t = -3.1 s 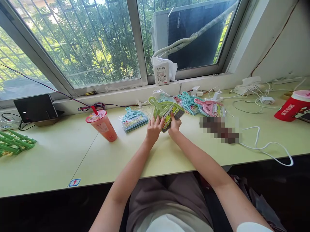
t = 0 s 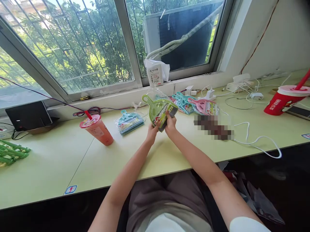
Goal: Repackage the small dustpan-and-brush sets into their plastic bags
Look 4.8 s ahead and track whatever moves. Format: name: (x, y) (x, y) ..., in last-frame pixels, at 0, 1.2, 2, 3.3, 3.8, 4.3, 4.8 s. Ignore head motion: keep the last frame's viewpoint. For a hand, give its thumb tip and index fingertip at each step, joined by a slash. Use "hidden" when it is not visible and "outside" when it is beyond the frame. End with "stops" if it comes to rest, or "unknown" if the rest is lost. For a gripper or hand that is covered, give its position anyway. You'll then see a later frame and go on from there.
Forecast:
green dustpan-and-brush set in clear bag: (161, 111) (169, 107) (166, 107) (151, 113) stops
left hand: (161, 122)/(160, 119) (164, 127)/(164, 129) (162, 126)/(162, 130) (149, 120)/(145, 117) (150, 119)/(145, 116) stops
right hand: (165, 111)/(167, 112) (173, 108)/(172, 110) (171, 109)/(170, 111) (158, 114)/(158, 113) (156, 117)/(158, 113) (160, 118)/(158, 113) (159, 116)/(159, 111)

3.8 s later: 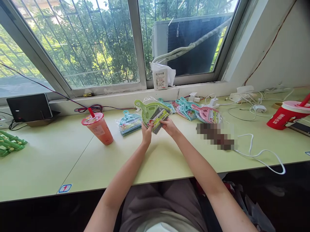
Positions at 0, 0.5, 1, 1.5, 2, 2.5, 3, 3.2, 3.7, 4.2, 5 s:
left hand: (153, 122)/(148, 118) (154, 121)/(149, 118) (155, 122)/(150, 118) (155, 122)/(150, 117) (156, 122)/(150, 117) (158, 123)/(157, 121) stops

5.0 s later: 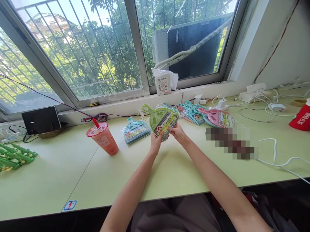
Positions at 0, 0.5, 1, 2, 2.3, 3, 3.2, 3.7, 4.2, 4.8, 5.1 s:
green dustpan-and-brush set in clear bag: (162, 120) (157, 120) (157, 126) (162, 127) (161, 126) (161, 128) (160, 128) (165, 122) (156, 124) (154, 124) (134, 126)
left hand: (166, 131)/(162, 129) (157, 130)/(153, 127) unknown
right hand: (166, 127)/(169, 122) (169, 121)/(168, 123) (167, 126)/(167, 126) (170, 127)/(171, 119) (170, 125)/(171, 122) (169, 125)/(171, 126) (169, 128)/(171, 123) (171, 123)/(174, 122) (165, 128)/(166, 123) (163, 129)/(165, 124) (145, 126)/(146, 123)

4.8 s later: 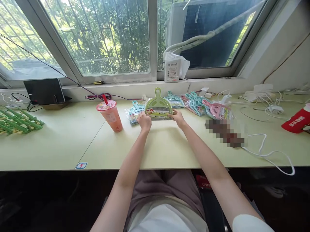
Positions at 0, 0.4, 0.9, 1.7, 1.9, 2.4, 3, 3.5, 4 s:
green dustpan-and-brush set in clear bag: (158, 108) (139, 108) stops
left hand: (146, 114)/(147, 113) (129, 115)/(129, 115) (129, 116)/(124, 112) (130, 115)/(132, 113) (130, 116)/(132, 113) (134, 114)/(132, 113) (133, 114)/(132, 113) (142, 111)/(139, 109) (141, 113)/(142, 114)
right hand: (166, 114)/(168, 110) (149, 110)/(150, 107) (147, 112)/(149, 106) (149, 109)/(150, 106) (149, 109)/(150, 106) (149, 109)/(150, 106) (148, 108)/(149, 107) (163, 107)/(162, 101) (146, 114)/(143, 114)

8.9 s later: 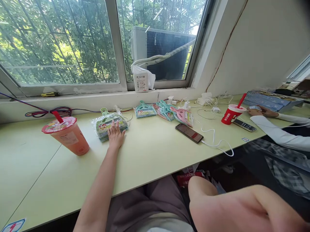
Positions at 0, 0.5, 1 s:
left hand: (124, 130)/(118, 122) (125, 127)/(122, 119) (132, 129)/(134, 126)

